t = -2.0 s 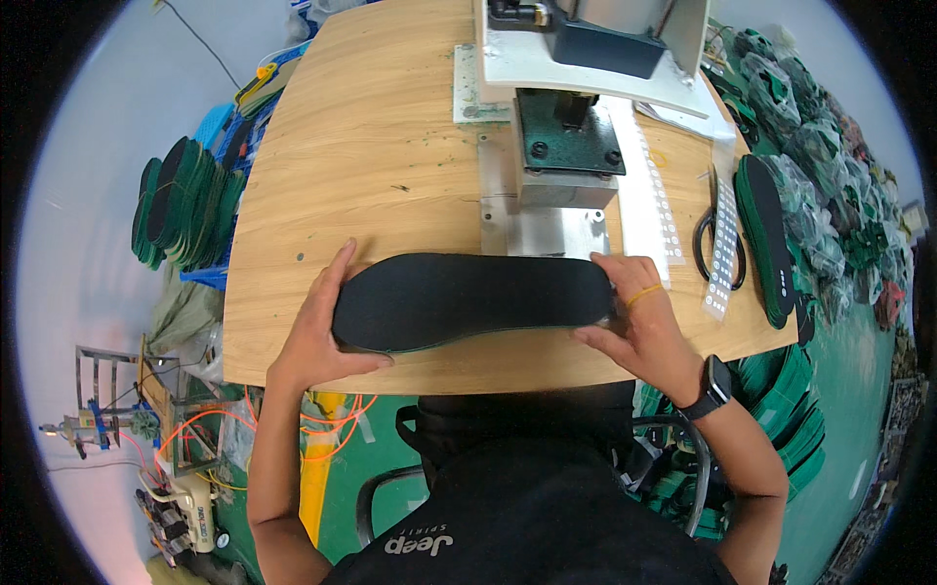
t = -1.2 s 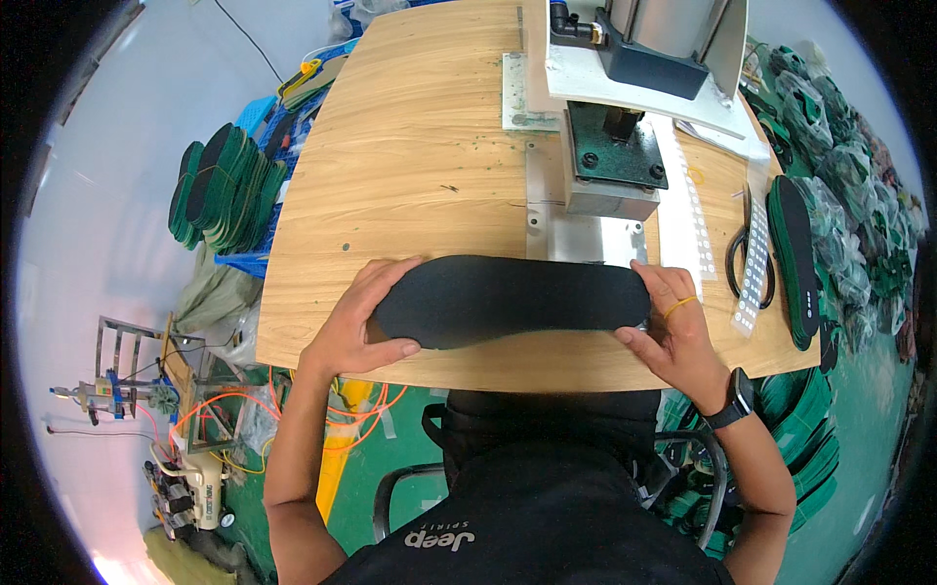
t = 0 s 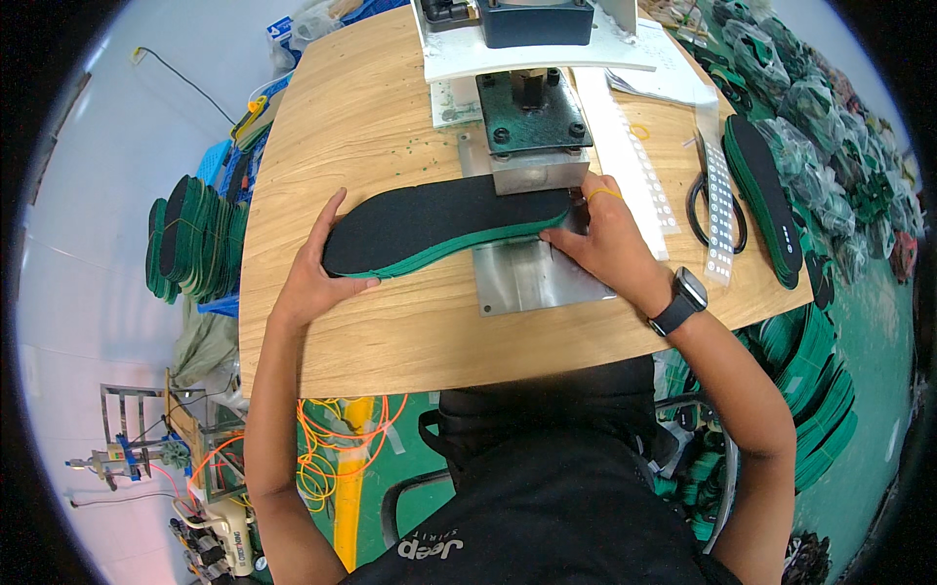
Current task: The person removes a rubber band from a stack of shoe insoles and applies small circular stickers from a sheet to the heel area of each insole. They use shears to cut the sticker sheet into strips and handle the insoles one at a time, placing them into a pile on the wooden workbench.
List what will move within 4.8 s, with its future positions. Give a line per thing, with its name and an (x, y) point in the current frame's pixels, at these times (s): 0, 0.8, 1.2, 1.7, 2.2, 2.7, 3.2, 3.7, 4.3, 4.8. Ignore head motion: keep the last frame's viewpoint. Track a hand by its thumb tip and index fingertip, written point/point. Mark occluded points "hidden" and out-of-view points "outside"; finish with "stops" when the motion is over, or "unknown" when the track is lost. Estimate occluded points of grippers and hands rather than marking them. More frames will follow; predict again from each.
translucent sticker strip: (717, 202) (727, 190) (712, 295) (612, 340) (619, 340) (624, 345) (620, 358) (630, 378) (644, 410) (544, 378)
black shears: (707, 200) (707, 200) (707, 200) (702, 184) (713, 373) (664, 417) (654, 421) (750, 261) (717, 213) (717, 213)
yellow rubber band: (603, 193) (756, 274) (738, 405) (718, 409) (701, 413) (685, 416) (678, 419) hidden hidden hidden
left hand: (375, 290)/(343, 191) (337, 305)/(343, 292) (651, 317)/(666, 335) (613, 347)/(624, 346) (606, 362)/(616, 362) (611, 361)/(613, 366) (615, 376)/(610, 382) (664, 400)/(661, 389) (635, 430)/(667, 359) (552, 376)/(499, 290)
right hand: (558, 233)/(566, 186) (720, 261)/(731, 247) (690, 422)/(687, 405) (707, 216)/(722, 211) (725, 402)/(695, 375) (704, 492)/(636, 398) (695, 479)/(625, 404) (744, 268)/(748, 235) (642, 400)/(607, 383) (564, 405)/(552, 377)

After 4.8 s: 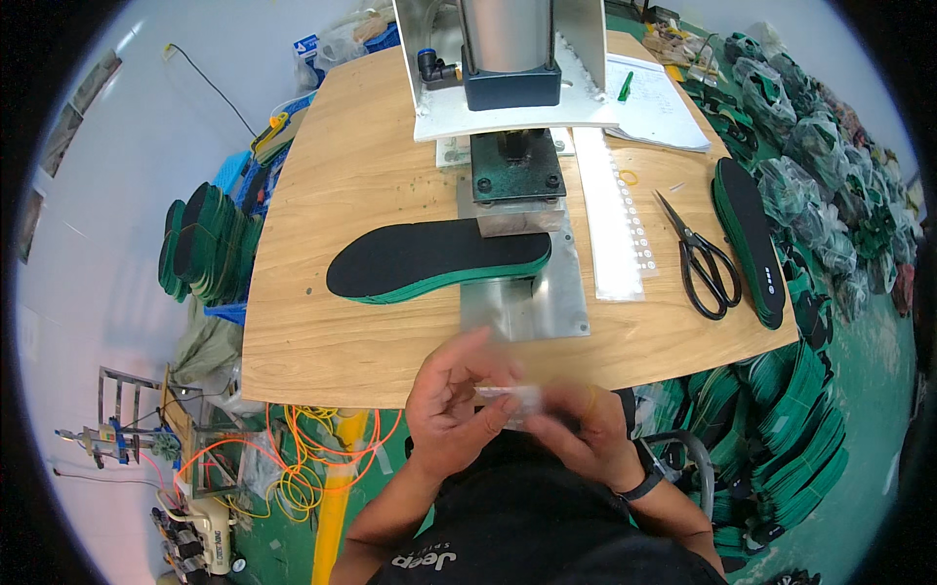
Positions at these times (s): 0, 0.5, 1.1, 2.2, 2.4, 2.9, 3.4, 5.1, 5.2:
translucent sticker strip: (508, 402) (519, 331) (534, 320) (522, 334) (532, 344) (529, 317) (528, 321) (548, 321) (542, 321)
left hand: (518, 402)/(475, 322) (464, 305)/(437, 239) (467, 284)/(455, 223) (436, 251)/(440, 235) (412, 241)/(411, 241) (419, 251)/(417, 246) (461, 273)/(453, 222) (427, 248)/(428, 237) (419, 241)/(422, 237)
right hand: (528, 428)/(520, 403) (524, 331)/(518, 348) (542, 283)/(534, 294) (531, 329)/(522, 341) (540, 322)/(532, 335) (539, 281)/(533, 294) (539, 279)/(531, 292) (561, 295)/(551, 303) (558, 295)/(548, 304)

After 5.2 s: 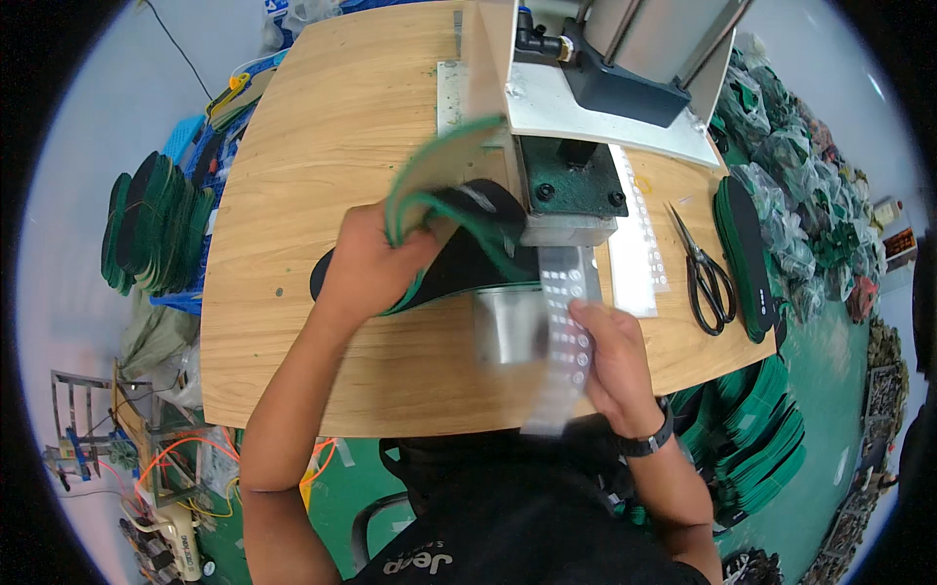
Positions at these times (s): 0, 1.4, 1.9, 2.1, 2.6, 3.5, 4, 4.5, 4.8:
stack of black and green insoles: (451, 252) (437, 246) (458, 252) (465, 246) (452, 243) (468, 243) (452, 244) (433, 248) (431, 250)
translucent sticker strip: (565, 339) (553, 328) (546, 333) (551, 331) (566, 318) (545, 319) (583, 311) (545, 311) (546, 307)
left hand: (429, 242)/(430, 235) (410, 232)/(413, 233) (455, 261)/(452, 216) (471, 287)/(471, 203) (441, 252)/(444, 212) (470, 284)/(468, 198) (449, 264)/(443, 223) (426, 231)/(420, 217) (417, 237)/(412, 219)
right hand: (583, 312)/(572, 321) (560, 290)/(554, 307) (555, 287)/(558, 316) (565, 289)/(565, 316) (589, 291)/(585, 310) (557, 289)/(558, 317) (596, 299)/(588, 319) (556, 289)/(557, 316) (556, 289)/(556, 317)

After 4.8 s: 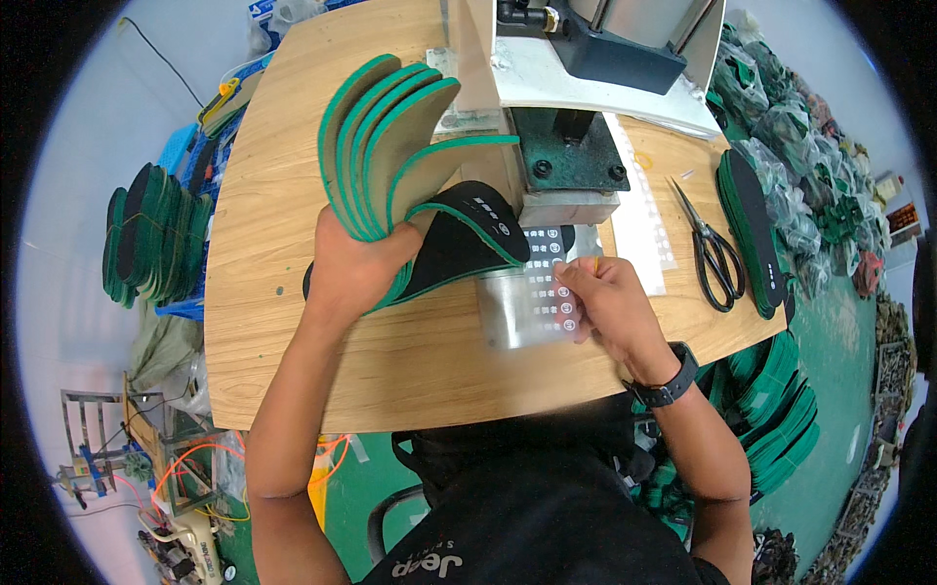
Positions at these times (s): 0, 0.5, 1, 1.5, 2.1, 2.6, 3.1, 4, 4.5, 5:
stack of black and green insoles: (427, 237) (459, 230) (429, 239) (417, 244) (451, 237) (429, 237) (413, 242) (445, 238) (411, 235) (407, 238)
translucent sticker strip: (550, 290) (548, 291) (553, 273) (548, 276) (546, 287) (555, 265) (545, 270) (580, 261) (544, 252) (539, 255)
left hand: (412, 225)/(407, 207) (459, 268)/(446, 171) (412, 236)/(413, 201) (396, 233)/(398, 198) (459, 278)/(438, 166) (412, 240)/(401, 179) (392, 233)/(384, 187) (447, 278)/(423, 177) (391, 225)/(382, 184) (392, 227)/(382, 193)
right hand: (559, 271)/(561, 299) (560, 275)/(559, 303) (564, 265)/(559, 293) (555, 269)/(556, 300) (559, 275)/(555, 301) (565, 268)/(558, 296) (557, 270)/(558, 306) (594, 275)/(580, 298) (558, 266)/(552, 293) (555, 265)/(552, 295)

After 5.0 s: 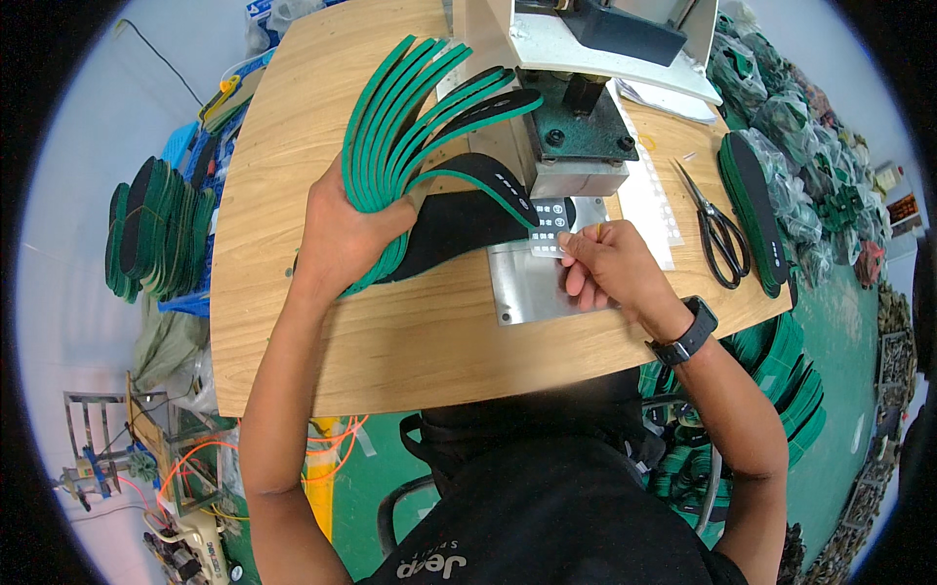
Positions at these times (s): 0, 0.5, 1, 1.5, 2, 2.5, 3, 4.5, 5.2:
stack of black and green insoles: (420, 212) (427, 215) (430, 208) (431, 208) (433, 204) (425, 211) (433, 205) (437, 255) (442, 277)
translucent sticker strip: (550, 230) (550, 231) (551, 236) (552, 248) (554, 249) (647, 280) stops
yellow rubber band: hidden hidden hidden hidden (619, 276) (645, 284) (646, 292) (740, 259) (606, 298)
left hand: (406, 200)/(396, 169) (411, 202)/(401, 172) (414, 207)/(403, 175) (409, 221)/(401, 183) (419, 218)/(413, 168) (403, 217)/(391, 188) (409, 217)/(397, 184) (407, 282)/(401, 214) (406, 303)/(409, 223)
right hand: (566, 239)/(564, 269) (562, 237)/(565, 269) (568, 237)/(566, 269) (598, 265)/(596, 286) (566, 304)/(569, 261) (588, 301)/(602, 252) (593, 311)/(598, 261) (704, 262)/(698, 244) (573, 326)/(567, 311)

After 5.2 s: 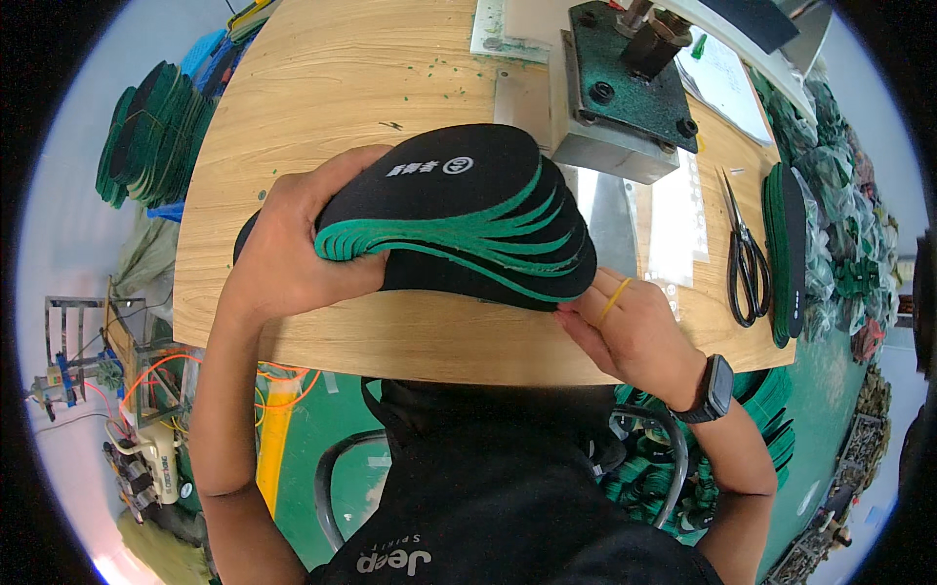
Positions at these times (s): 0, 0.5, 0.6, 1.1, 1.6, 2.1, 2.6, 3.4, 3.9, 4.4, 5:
stack of black and green insoles: (425, 231) (420, 235) (418, 234) (415, 251) (302, 201) (449, 347) (277, 204) (282, 275) outside (592, 582) (779, 366)
stack of black and green insoles with white logo: (785, 252) (785, 252) (785, 252) (785, 252) (787, 239) (846, 211) (290, 289) (316, 337) (440, 572) outside (730, 397)
yellow rubber band: (612, 301) (624, 326) (621, 323) hidden hidden hidden hidden (349, 223) (422, 500) (620, 470) (745, 484)
left hand: (375, 253)/(399, 159) (374, 258)/(401, 167) (376, 254)/(398, 163) (325, 303)/(345, 176) (257, 271)/(241, 177) (266, 330)/(314, 327) (120, 335)/(96, 241) (162, 300)/(192, 235) (409, 467)/(410, 461) (521, 356)/(513, 348) (704, 564)/(702, 563)
right hand: (565, 322)/(563, 304) (565, 350)/(568, 333) (562, 348)/(565, 332) (824, 256)/(824, 262) (778, 246)/(786, 227) unknown

